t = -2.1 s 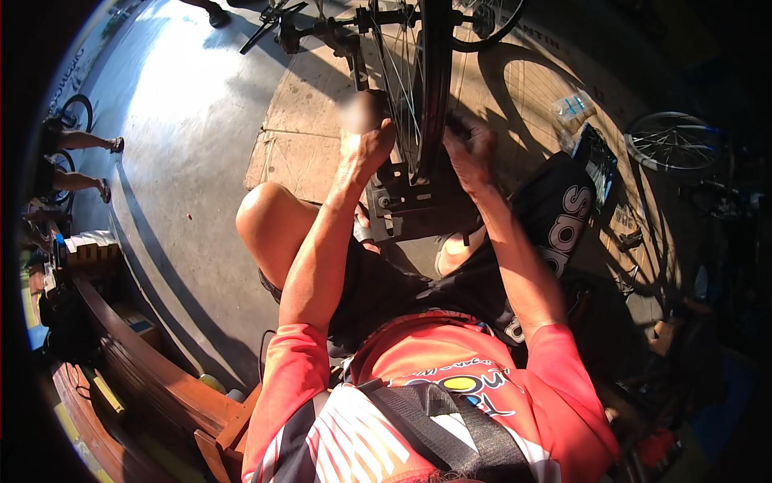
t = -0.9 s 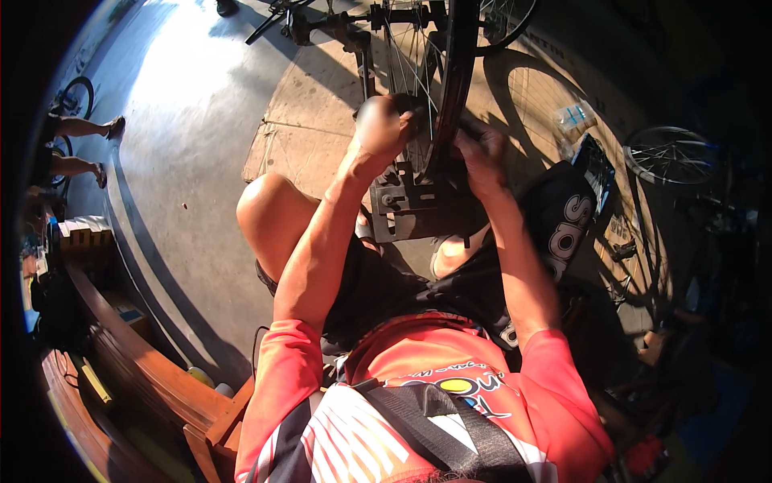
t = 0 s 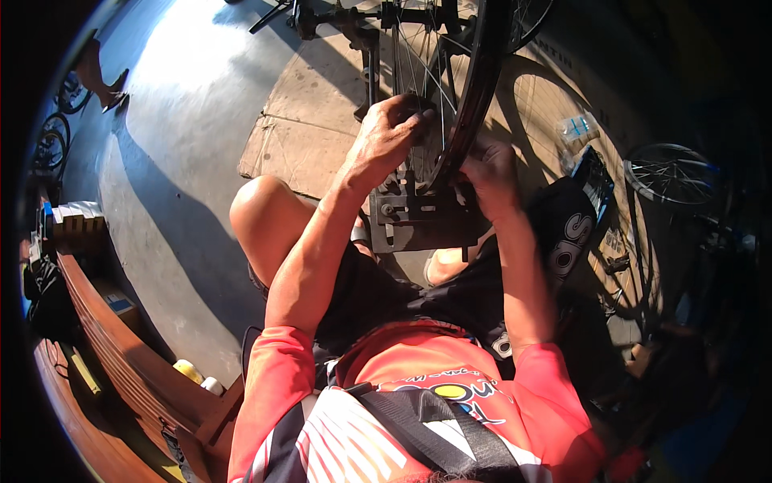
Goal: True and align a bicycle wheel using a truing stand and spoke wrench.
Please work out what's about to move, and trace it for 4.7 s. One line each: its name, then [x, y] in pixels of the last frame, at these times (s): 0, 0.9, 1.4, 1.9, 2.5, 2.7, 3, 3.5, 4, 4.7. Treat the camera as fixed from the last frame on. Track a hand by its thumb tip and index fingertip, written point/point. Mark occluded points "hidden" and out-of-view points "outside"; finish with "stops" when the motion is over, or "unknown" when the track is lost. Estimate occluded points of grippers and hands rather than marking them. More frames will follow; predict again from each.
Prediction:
black spoked bicycle wheel without tire: [458, 70] [459, 78] [460, 68] [463, 67] [461, 71] [462, 70] [463, 71] [462, 66] [438, 24] [443, 23]
left hand: [431, 108]/[431, 108] [424, 141]/[422, 134] [424, 105]/[425, 112] [430, 107]/[420, 106] [430, 101]/[435, 113] [432, 104]/[436, 113] [423, 104]/[409, 108] [429, 113]/[420, 115] [414, 129]/[411, 127] [421, 122]/[421, 126]
right hand: [451, 147]/[443, 141] [421, 158]/[427, 162] [445, 156]/[434, 147] [443, 148]/[440, 149] [437, 139]/[427, 140] [424, 142]/[420, 145] [461, 118]/[458, 120] [452, 144]/[440, 143] [432, 147]/[419, 146] [405, 154]/[416, 152]

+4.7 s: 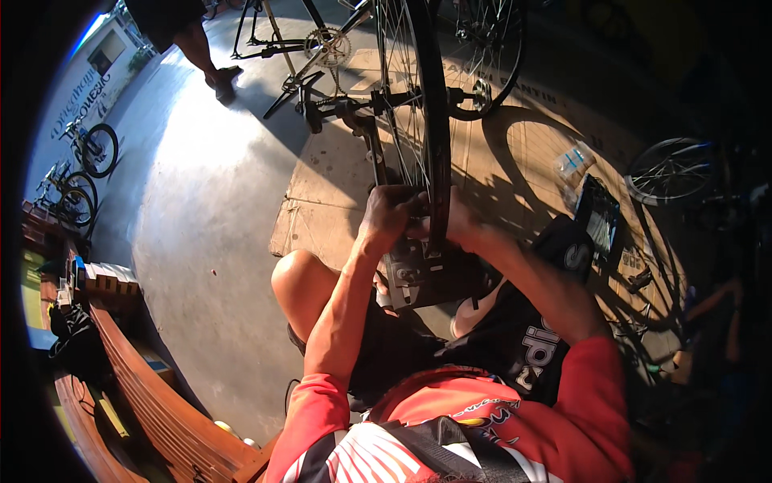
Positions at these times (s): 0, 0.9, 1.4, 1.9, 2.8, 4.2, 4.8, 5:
black spoked bicycle wheel without tire: [422, 103] [418, 105] [426, 134] [423, 144] [419, 139] [419, 143] stops
left hand: [422, 194]/[423, 197] [421, 188]/[421, 196] [407, 180]/[419, 160] [389, 186]/[398, 184] [393, 192]/[399, 183] [398, 186]/[397, 179] [411, 193]/[411, 187] [407, 198]/[411, 191]
right hand: [411, 224]/[421, 221] [423, 222]/[417, 218] [440, 197]/[441, 192] [447, 196]/[448, 194] stops

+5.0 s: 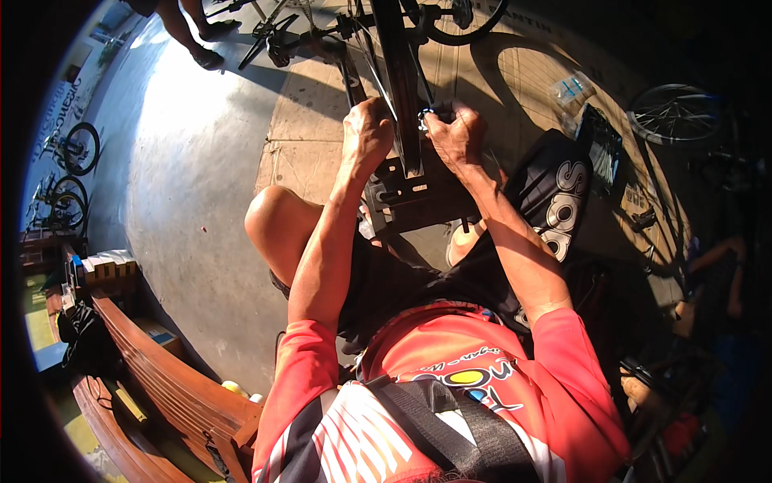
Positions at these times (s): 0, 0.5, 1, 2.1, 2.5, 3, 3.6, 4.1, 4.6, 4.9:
black spoked bicycle wheel without tire: [396, 63] [396, 63] [400, 63] [414, 48] [412, 40] [416, 40] [385, 15] [387, 16] [389, 21] [391, 46]
small round metal spoke wrench: [427, 120] [426, 119] [433, 114] [415, 136] hidden hidden hidden hidden [434, 117] [430, 113]
left hand: [384, 118]/[389, 111] [384, 112]/[388, 115] [393, 95]/[389, 96] [398, 98]/[394, 95] [401, 98]/[394, 99] [402, 101]/[390, 93] [395, 92]/[387, 99] [394, 93]/[391, 97] [362, 69]/outside [362, 83]/[375, 42]
right hand: [432, 109]/[436, 110] [429, 108]/[434, 109] [429, 110]/[432, 112] [415, 127]/[412, 122] [398, 132]/[399, 133] [397, 144]/[399, 141] [415, 127]/[390, 124] [404, 136]/[398, 137] [425, 114]/[425, 111] [426, 113]/[425, 109]

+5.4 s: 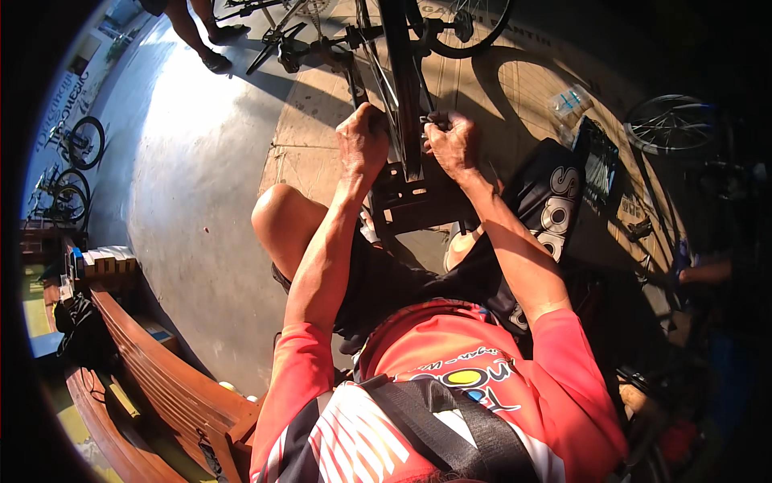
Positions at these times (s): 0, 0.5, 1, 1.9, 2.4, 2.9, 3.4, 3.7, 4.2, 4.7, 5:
black spoked bicycle wheel without tire: [398, 66] [399, 67] [399, 71] [397, 70] [398, 71] [398, 72] [411, 59] [415, 57] [419, 52] [415, 44] [413, 43]
small round metal spoke wrench: [432, 121] [433, 121] [428, 124] [425, 125] [425, 127] [427, 125] [443, 130] [425, 135] stops
left hand: [375, 116]/[378, 115] [376, 116]/[378, 111] [384, 124]/[381, 108] [384, 125]/[389, 118] [387, 125]/[392, 120] [390, 121]/[393, 119] [392, 121]/[391, 117] [391, 122]/[391, 116] [403, 113]/[395, 111] stops
right hand: [427, 120]/[429, 118] [430, 120]/[431, 121] [430, 121]/[429, 121] [430, 120]/[429, 121] [431, 121]/[431, 121] [430, 121]/[431, 120] [426, 132]/[426, 128] [423, 144]/[420, 142] [425, 134]/[413, 137] [423, 139]/[409, 139] [413, 144]/[412, 146]

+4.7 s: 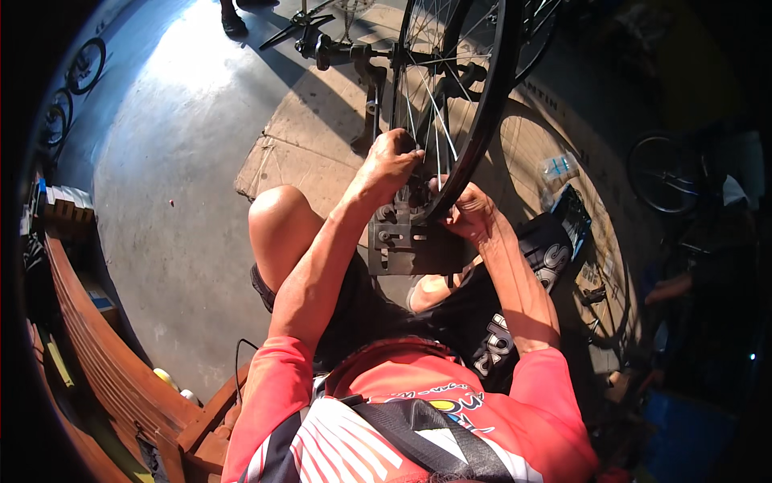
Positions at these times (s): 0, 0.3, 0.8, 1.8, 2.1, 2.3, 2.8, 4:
black spoked bicycle wheel without tire: [458, 87] [456, 84] [453, 100] [434, 109] [432, 110] [432, 111] [432, 107] [394, 54]
small round metal spoke wrench: [438, 184] [436, 181] [456, 176] [452, 173] [452, 174] [452, 174] [452, 173] hidden
left hand: [420, 149]/[410, 148] [415, 148]/[407, 149] [419, 116]/[451, 71] [390, 150]/[398, 151] [390, 150]/[400, 151] [390, 150]/[400, 152] [391, 151]/[398, 151] [380, 85]/[394, 99]
right hand: [441, 187]/[425, 182] [425, 186]/[423, 187] [445, 165]/[445, 164] [440, 163]/[441, 166] [439, 164]/[442, 164] [440, 164]/[443, 164] [440, 164]/[442, 167] [443, 124]/[436, 127]

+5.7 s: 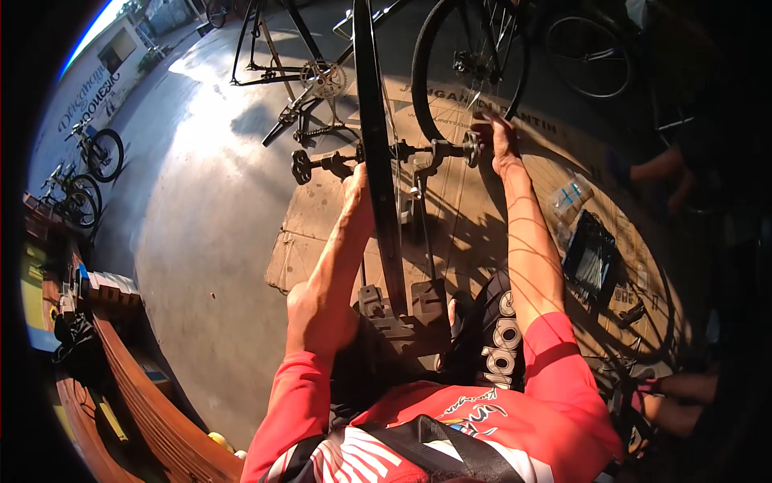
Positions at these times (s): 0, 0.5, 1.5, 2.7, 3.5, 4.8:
black spoked bicycle wheel without tire: [379, 155] [387, 153] [331, 123] [411, 257] [418, 258] [398, 274]
long metal wheel dishing gauge: hidden hidden hidden hidden [519, 342] [422, 247]
left hand: [371, 158]/[384, 172] [384, 173]/[383, 168] [350, 141]/[356, 134] [366, 206]/[359, 192] [383, 241]/[377, 196] [413, 230]/[404, 207]
right hand: [483, 118]/[472, 113] [483, 118]/[472, 116] [458, 117]/[458, 107] [411, 268]/[415, 211] [495, 368]/[508, 369] [429, 292]/[429, 273]

